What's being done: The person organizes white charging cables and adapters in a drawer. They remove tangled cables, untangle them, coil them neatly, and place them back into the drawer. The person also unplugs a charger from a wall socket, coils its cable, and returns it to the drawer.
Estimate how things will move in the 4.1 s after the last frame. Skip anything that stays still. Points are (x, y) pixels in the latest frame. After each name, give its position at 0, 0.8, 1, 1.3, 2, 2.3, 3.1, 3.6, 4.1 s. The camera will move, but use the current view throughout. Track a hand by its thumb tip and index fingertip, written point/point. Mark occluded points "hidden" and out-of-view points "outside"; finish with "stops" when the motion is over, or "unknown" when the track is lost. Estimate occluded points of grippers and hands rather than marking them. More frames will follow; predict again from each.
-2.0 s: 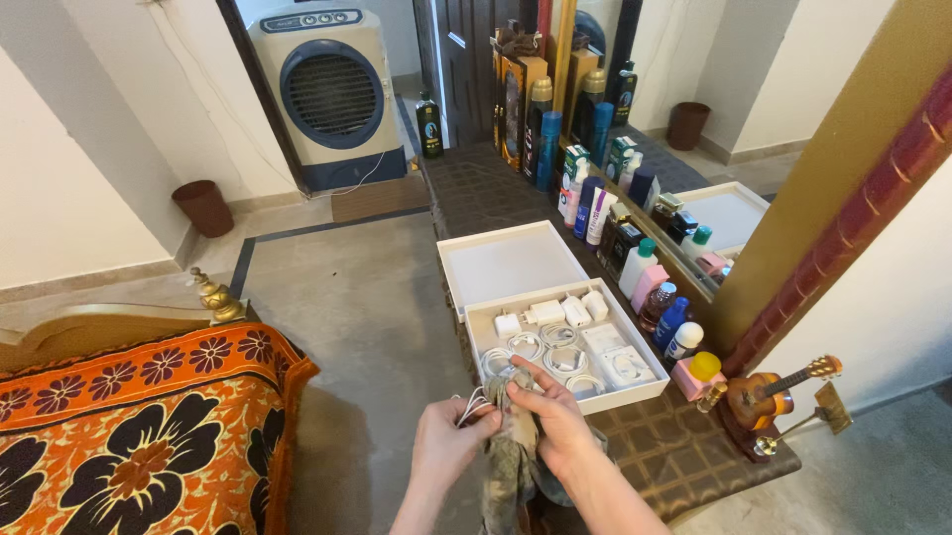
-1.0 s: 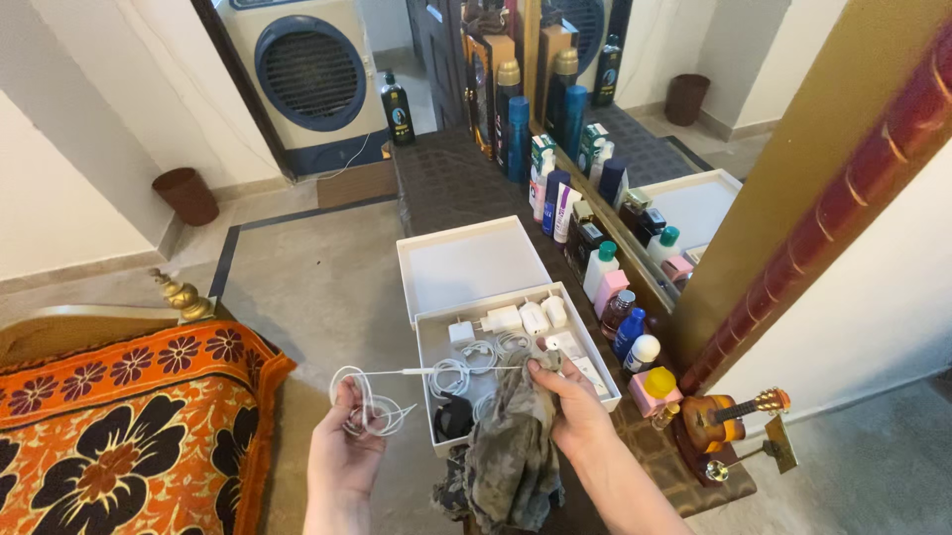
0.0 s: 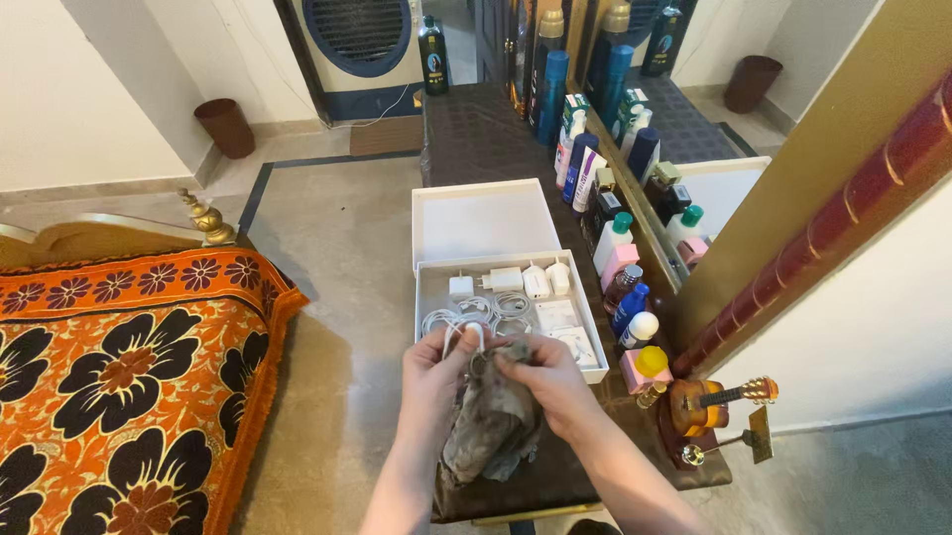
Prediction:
white wired earphones: (466, 340) (361, 365) (354, 375) (357, 400) (304, 356) (252, 358) (233, 369) (243, 364) (251, 360)
grey patterned cloth: (491, 421) (488, 425) (492, 429) (465, 434) stops
left hand: (471, 336)/(479, 344) (402, 368)/(387, 375) (376, 378)/(381, 373) (338, 348)/(350, 328) (266, 318)/(255, 366) (183, 297)/(223, 299) (174, 336)/(209, 332) (245, 353)/(248, 376) (219, 345)/(230, 375)
right hand: (500, 362)/(494, 349) (520, 398)/(519, 376) (549, 430)/(520, 386) (461, 390)/(449, 343) (303, 313)/(308, 324) (287, 378)/(285, 384) (260, 369)/(255, 378) (241, 382)/(251, 373) (263, 340)/(266, 343)

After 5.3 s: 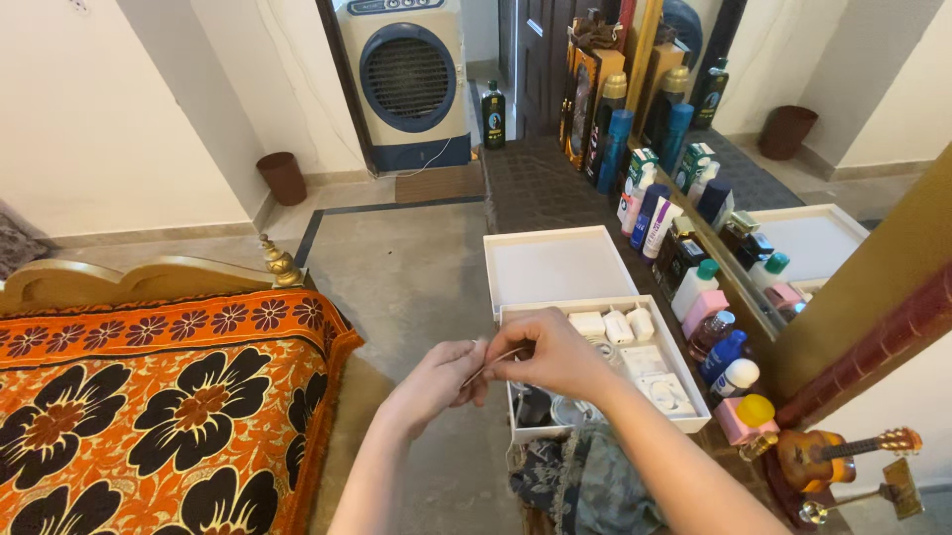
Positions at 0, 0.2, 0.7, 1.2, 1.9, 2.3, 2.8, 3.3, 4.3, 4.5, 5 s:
white wired earphones: (474, 374) (494, 360) (504, 300) (479, 298) (439, 332) (404, 323) (384, 353) (377, 363) (554, 350) (571, 339) (564, 322)
left hand: (485, 339)/(493, 374) (491, 312)/(515, 379) (494, 281)/(528, 269) (485, 280)/(499, 266) (443, 306)/(461, 343) (387, 309)/(416, 323) (384, 346)/(397, 318) (390, 379)/(398, 349) (542, 304)/(583, 335) (561, 298)/(591, 316) (556, 301)/(588, 331)
right hand: (494, 370)/(493, 365) (515, 345)/(517, 339) (524, 297)/(514, 307) (507, 335)/(499, 331) (456, 311)/(456, 304) (425, 312)/(415, 320) (425, 375)/(419, 381) (414, 411)/(415, 403) (565, 317)/(566, 317) (587, 313)/(595, 310) (577, 301)/(573, 308)

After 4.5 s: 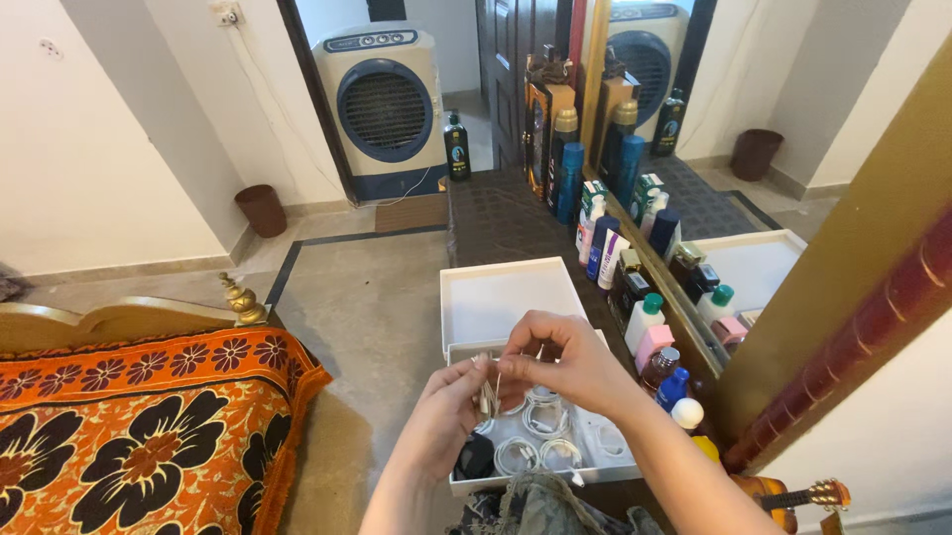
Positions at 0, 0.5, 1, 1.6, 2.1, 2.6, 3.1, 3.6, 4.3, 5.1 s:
white wired earphones: (489, 394) (485, 376) (429, 358) (451, 357) (483, 379) (421, 370) (350, 369) (306, 393) (321, 432) (432, 390)
left hand: (480, 351)/(513, 367) (475, 354)/(506, 385) (415, 336)/(429, 314) (446, 356)/(472, 331) (484, 374)/(515, 374) (414, 348)/(437, 375) (324, 351)/(372, 349) (266, 374)/(314, 380) (292, 411)/(283, 450) (412, 360)/(403, 418)
right hand: (503, 367)/(512, 364) (500, 353)/(498, 359) (468, 407)/(461, 400) (492, 409)/(499, 398) (491, 352)/(495, 344) (444, 327)/(431, 345) (372, 377)/(347, 361) (343, 428)/(325, 404) (337, 431)/(324, 438) (435, 403)/(432, 417)

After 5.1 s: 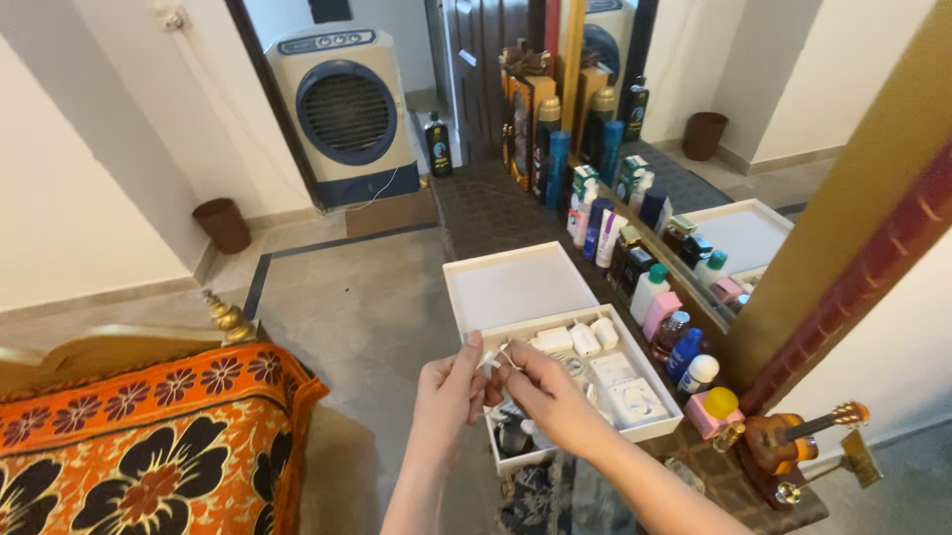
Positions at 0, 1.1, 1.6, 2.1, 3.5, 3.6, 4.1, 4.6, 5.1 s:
white wired earphones: (495, 361) (556, 362) (546, 378) (545, 342) (550, 339) (554, 341) (555, 347) (544, 329) (546, 315)
left hand: (471, 336)/(469, 392) (556, 345)/(558, 345) (538, 373)/(535, 370) (527, 321)/(530, 323) (553, 343)/(533, 321) (525, 328)/(540, 328) (550, 337)/(551, 354) (524, 314)/(523, 324) (534, 294)/(535, 303)
right hand: (502, 373)/(500, 386) (553, 333)/(544, 350) (554, 361)/(557, 366) (563, 326)/(552, 335) (552, 318)/(542, 323) (555, 324)/(548, 330) (562, 337)/(559, 334) (569, 320)/(556, 312) (556, 318)/(548, 308)

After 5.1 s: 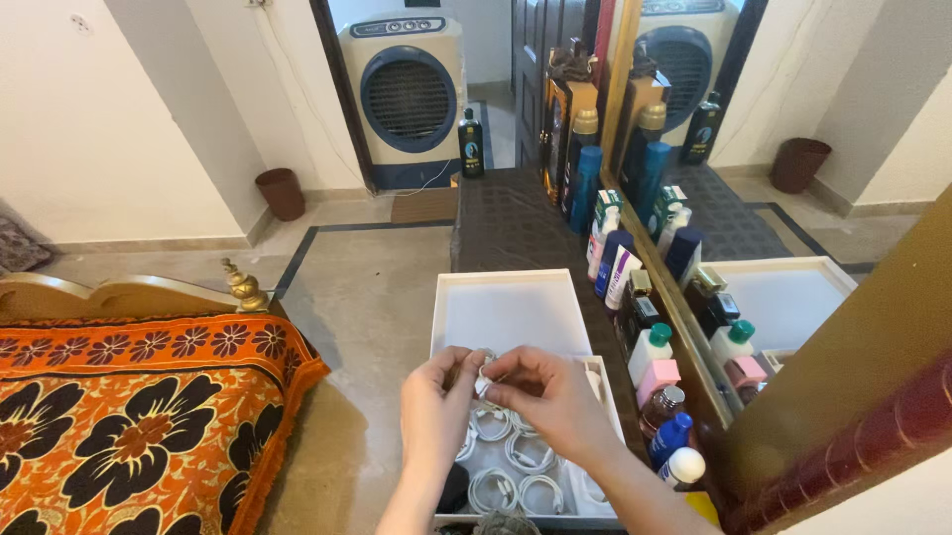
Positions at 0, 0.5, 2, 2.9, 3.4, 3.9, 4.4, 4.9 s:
white wired earphones: (485, 385) (503, 378) (458, 389) (379, 387) (366, 409) (344, 426) (323, 429) (336, 430)
left hand: (477, 356)/(480, 366) (492, 352)/(504, 362) (448, 355)/(447, 361) (369, 360)/(372, 363) (358, 379)/(367, 381) (334, 397)/(339, 398) (303, 398)/(307, 390) (322, 398)/(331, 394)
right hand: (492, 393)/(490, 377) (502, 372)/(521, 319) (466, 416)/(467, 400) (383, 428)/(374, 416) (380, 443)/(396, 422) (370, 447)/(364, 419) (345, 458)/(355, 421) (339, 440)/(356, 412)

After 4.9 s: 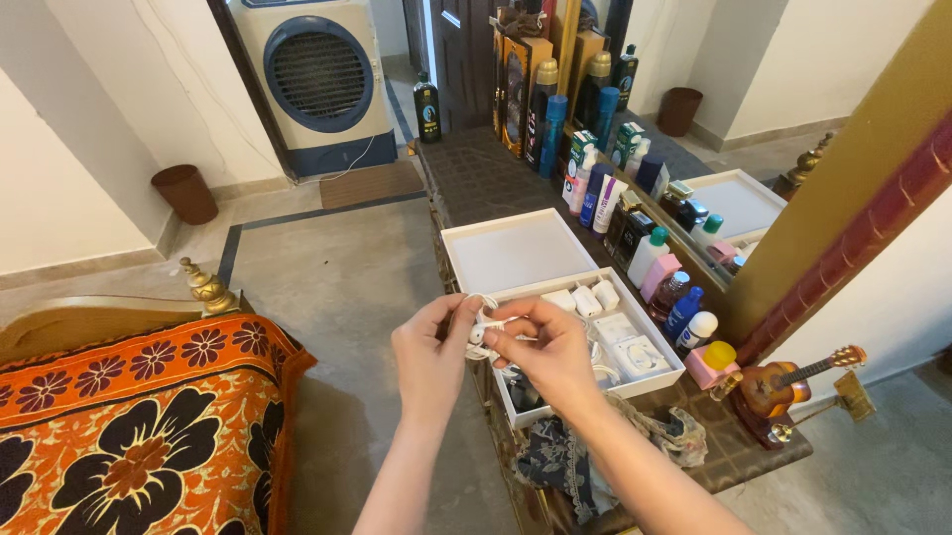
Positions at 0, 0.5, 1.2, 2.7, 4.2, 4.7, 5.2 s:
white wired earphones: (485, 328) (493, 328) (495, 330) (546, 334) (606, 337) stops
left hand: (474, 300)/(470, 301) (482, 304)/(474, 298) (487, 305)/(479, 301) (532, 307)/(539, 324) (602, 348)/(590, 340) (604, 344)/(589, 330) (593, 352)/(600, 338)
right hand: (490, 336)/(492, 314) (500, 336)/(500, 296) (503, 334)/(504, 323) (564, 326)/(562, 328) (620, 339)/(619, 332) (620, 324)/(620, 321) (624, 338)/(613, 334)

